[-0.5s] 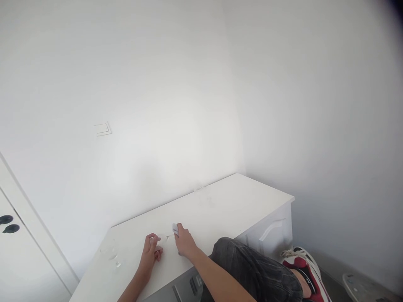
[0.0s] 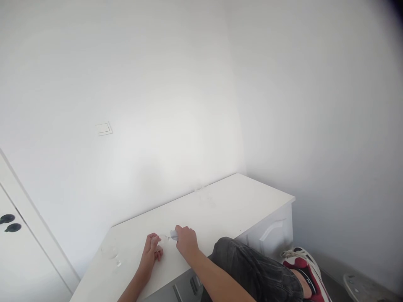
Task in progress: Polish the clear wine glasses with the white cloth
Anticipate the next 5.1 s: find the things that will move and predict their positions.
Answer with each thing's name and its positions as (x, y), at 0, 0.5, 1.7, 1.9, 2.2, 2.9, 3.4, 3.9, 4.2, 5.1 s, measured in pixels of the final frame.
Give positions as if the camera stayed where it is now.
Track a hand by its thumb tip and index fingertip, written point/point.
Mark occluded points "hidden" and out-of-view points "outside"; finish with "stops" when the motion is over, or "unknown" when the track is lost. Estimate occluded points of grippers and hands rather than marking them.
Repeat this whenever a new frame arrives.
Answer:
white cloth: (174, 235) (176, 235) (175, 240) (172, 242) (172, 246) (171, 253) (188, 226) (195, 219) (196, 218) (188, 221)
clear wine glass: (163, 240) (164, 239) (167, 235) (168, 231) (168, 232) (170, 227) (196, 206) (201, 200) stops
left hand: (159, 237)/(160, 239) (161, 240)/(159, 234) (172, 246)/(170, 235) (172, 247)/(171, 238) (172, 249)/(172, 240) (169, 243)/(169, 239) (167, 246)/(169, 242) (166, 248)/(168, 247) (166, 248)/(168, 247) (149, 252)/(148, 251)
right hand: (183, 240)/(179, 235) (183, 243)/(180, 236) (179, 244)/(178, 240) (178, 248)/(177, 244) (174, 251)/(177, 245) (174, 257)/(173, 251) (192, 232)/(191, 222) (198, 223)/(196, 216) (199, 221)/(198, 215) (191, 224)/(190, 218)

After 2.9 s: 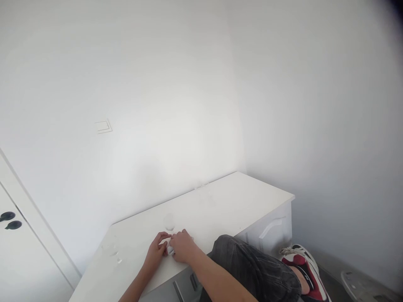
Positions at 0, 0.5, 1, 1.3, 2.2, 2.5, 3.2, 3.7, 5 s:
white cloth: (171, 250) (188, 224) (195, 217) (196, 216) (188, 219) (177, 223) (177, 231) (175, 234) (160, 238)
clear wine glass: (169, 225) (196, 204) (200, 198) stops
clear wine glass: (113, 250) (113, 250) (113, 250) (113, 250) (113, 250) (113, 250) (121, 245) (148, 240) (149, 239)
left hand: (168, 241)/(169, 237) (167, 243)/(168, 240) (166, 245)/(168, 244) (166, 245)/(168, 245) (149, 250)/(148, 249) (111, 266)/(107, 266) (117, 247)/(126, 241) (153, 235)/(155, 232) (154, 237)/(157, 230)
right hand: (174, 254)/(173, 248) (191, 229)/(190, 219) (197, 221)/(196, 214) (199, 219)/(198, 213) (191, 222)/(190, 216) (176, 225)/(178, 223) (176, 227)/(175, 230) (174, 229)/(173, 228) (163, 246)/(158, 234)

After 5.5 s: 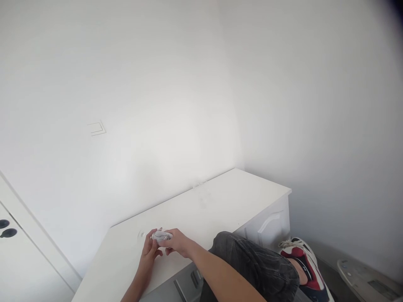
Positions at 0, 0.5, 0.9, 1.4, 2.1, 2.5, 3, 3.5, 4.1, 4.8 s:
white cloth: (162, 236) (161, 238) (161, 240) (161, 239) (161, 238) (163, 237) (163, 237) (164, 237) (173, 223) (171, 225)
clear wine glass: (147, 237) (148, 241) (149, 241) (147, 240) (148, 242) (149, 243) (148, 243) (149, 242) (163, 229) (166, 236)
left hand: (156, 238)/(158, 230) (156, 240)/(158, 235) (155, 237)/(158, 233) (157, 239)/(158, 232) (156, 238)/(161, 232) (155, 237)/(159, 231) (160, 241)/(159, 231) (158, 240)/(159, 232) (157, 237)/(155, 226) (164, 244)/(168, 242)
right hand: (159, 245)/(157, 242) (161, 245)/(156, 244) (163, 245)/(158, 241) (160, 239)/(157, 241) (162, 238)/(160, 241) (163, 244)/(161, 240) (162, 238)/(163, 238) (161, 245)/(161, 238) (172, 223)/(172, 227) (170, 221)/(170, 224)

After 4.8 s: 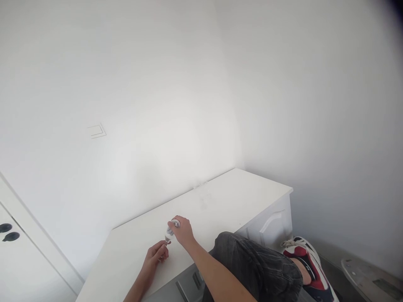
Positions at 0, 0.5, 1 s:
white cloth: (173, 226) (177, 212) (168, 222)
right hand: (171, 222)/(171, 226) (179, 213)/(179, 206) (168, 222)/(166, 217)

